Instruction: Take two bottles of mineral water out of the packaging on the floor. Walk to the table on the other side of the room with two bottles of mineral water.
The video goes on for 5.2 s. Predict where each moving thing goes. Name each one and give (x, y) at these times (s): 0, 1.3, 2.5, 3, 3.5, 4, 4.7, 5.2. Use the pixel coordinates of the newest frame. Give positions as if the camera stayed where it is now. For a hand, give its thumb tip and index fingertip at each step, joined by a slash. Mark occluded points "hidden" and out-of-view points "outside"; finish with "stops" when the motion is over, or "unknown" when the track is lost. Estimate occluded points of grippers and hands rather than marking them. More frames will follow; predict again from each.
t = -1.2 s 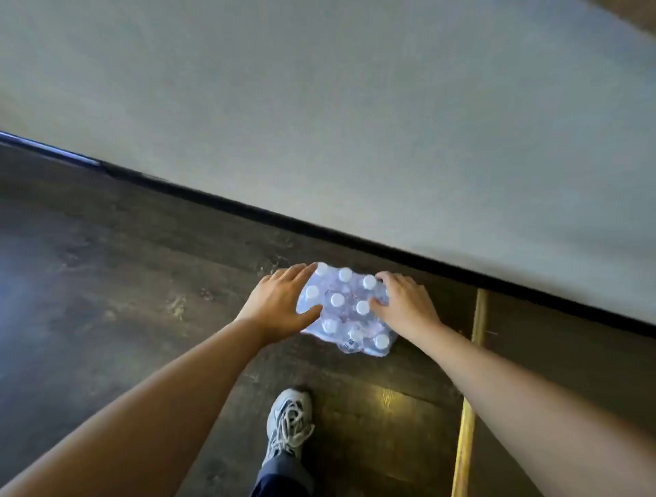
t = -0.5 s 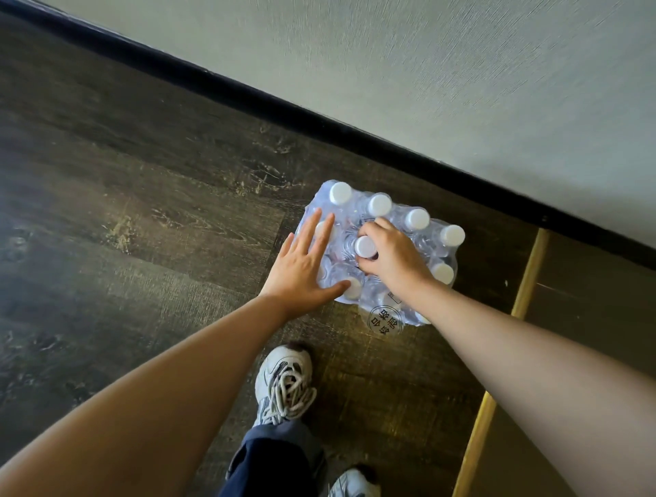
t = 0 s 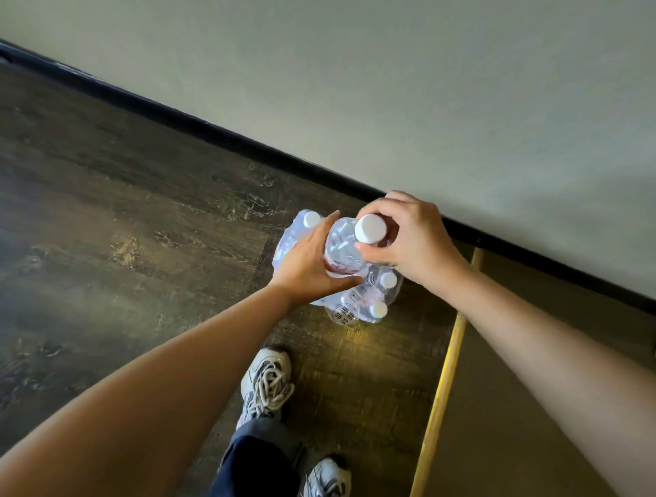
clear water bottle with white cap and red label: (348, 244) (364, 241) (324, 179) hidden hidden hidden hidden hidden
clear water bottle with white cap and red label: hidden (427, 267) (424, 197) hidden hidden hidden hidden hidden
left hand: (365, 279)/(341, 215) (379, 276)/(358, 230) (362, 218)/(325, 153) unknown
right hand: (360, 248)/(361, 224) (452, 280)/(454, 260) (381, 241)/(405, 181) unknown

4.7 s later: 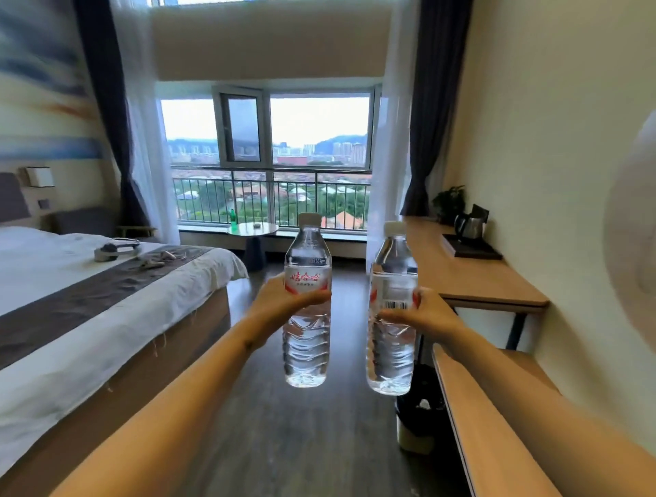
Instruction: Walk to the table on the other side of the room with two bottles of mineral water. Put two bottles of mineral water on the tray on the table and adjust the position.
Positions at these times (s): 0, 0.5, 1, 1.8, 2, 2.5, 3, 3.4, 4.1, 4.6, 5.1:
clear water bottle with white cap and red label: (308, 302) (372, 222) (357, 198) (445, 203) (462, 208) (486, 224) (491, 235) (485, 227) stops
clear water bottle with white cap and red label: (393, 309) (414, 225) (380, 202) (456, 209) (465, 212) (491, 232) (496, 242) (488, 228) stops
left hand: (327, 293)/(318, 283) (383, 217)/(379, 218) (363, 194)/(361, 195) (447, 203)/(450, 203) (462, 208)/(468, 208) (482, 226)/(490, 225) (486, 237)/(497, 235) (489, 224)/(498, 221) stops
right hand: (377, 318)/(380, 304) (408, 223)/(410, 219) (375, 202)/(377, 198) (452, 209)/(458, 205) (459, 212)/(472, 208) (482, 233)/(498, 231) (485, 242)/(503, 242) (493, 223)/(502, 223) stops

